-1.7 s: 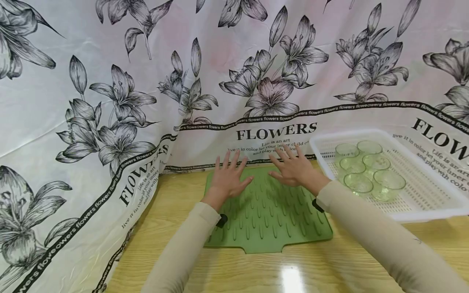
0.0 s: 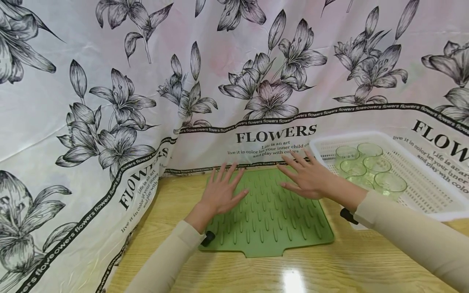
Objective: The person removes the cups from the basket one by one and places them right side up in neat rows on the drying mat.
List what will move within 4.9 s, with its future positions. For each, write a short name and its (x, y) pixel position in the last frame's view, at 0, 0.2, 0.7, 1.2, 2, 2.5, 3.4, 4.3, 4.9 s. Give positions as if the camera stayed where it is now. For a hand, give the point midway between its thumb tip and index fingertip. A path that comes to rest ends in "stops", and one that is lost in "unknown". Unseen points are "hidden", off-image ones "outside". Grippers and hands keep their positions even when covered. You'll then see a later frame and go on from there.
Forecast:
right hand: (283, 174) (285, 174) (290, 175) (299, 180) (322, 184) (332, 186) (353, 178) (357, 182) (356, 184)

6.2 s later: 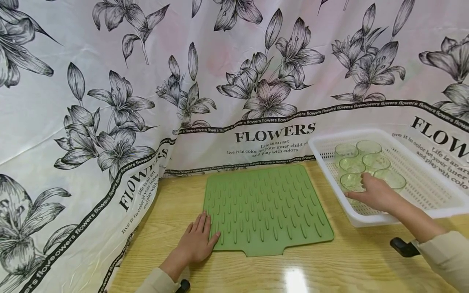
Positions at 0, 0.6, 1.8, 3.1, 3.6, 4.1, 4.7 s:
clear green glass cup: (353, 185) (352, 182) (352, 178) (344, 171) (338, 169) (326, 169) (318, 168)
right hand: (356, 186) (352, 180) (350, 173) (346, 163) (339, 162) (327, 161) (319, 162)

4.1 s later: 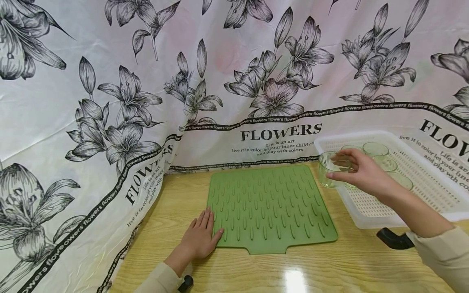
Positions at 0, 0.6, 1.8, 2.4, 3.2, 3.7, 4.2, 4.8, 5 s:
clear green glass cup: (333, 169) (325, 169) (300, 159) (292, 160) (278, 160) (271, 162) (264, 165) (257, 169) (254, 173)
right hand: (333, 162) (325, 162) (301, 154) (291, 154) (279, 155) (271, 158) (264, 162) (258, 167) (254, 170)

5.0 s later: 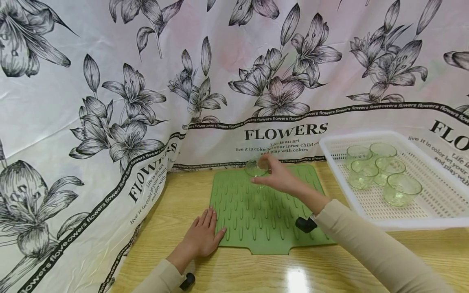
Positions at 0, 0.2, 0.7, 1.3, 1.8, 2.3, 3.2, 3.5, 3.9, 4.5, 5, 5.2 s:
clear green glass cup: (257, 173) (254, 178) (247, 181) (242, 183) (238, 183) (234, 183) stops
right hand: (258, 170) (254, 174) (247, 177) (243, 178) (239, 178) (235, 178) (236, 178) (238, 178) (239, 178) (247, 180) (260, 181) (264, 181)

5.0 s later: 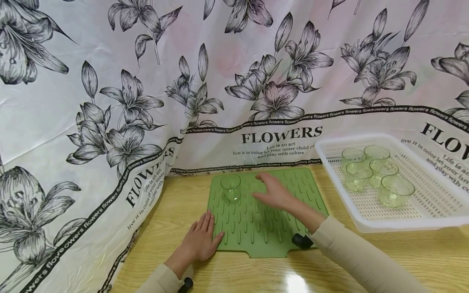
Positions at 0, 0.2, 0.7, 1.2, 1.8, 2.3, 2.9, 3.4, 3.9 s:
right hand: (257, 183) (261, 183) (273, 180) (291, 177) (322, 172) (348, 172) (368, 171) (377, 172) (391, 175)

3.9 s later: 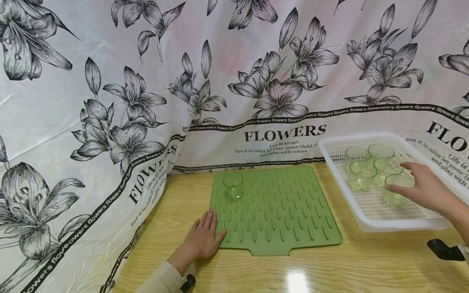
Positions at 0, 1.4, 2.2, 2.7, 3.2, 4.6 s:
clear green glass cup: (397, 190) (398, 191) hidden hidden (397, 186) (397, 174)
right hand: (396, 174) (402, 184) unknown

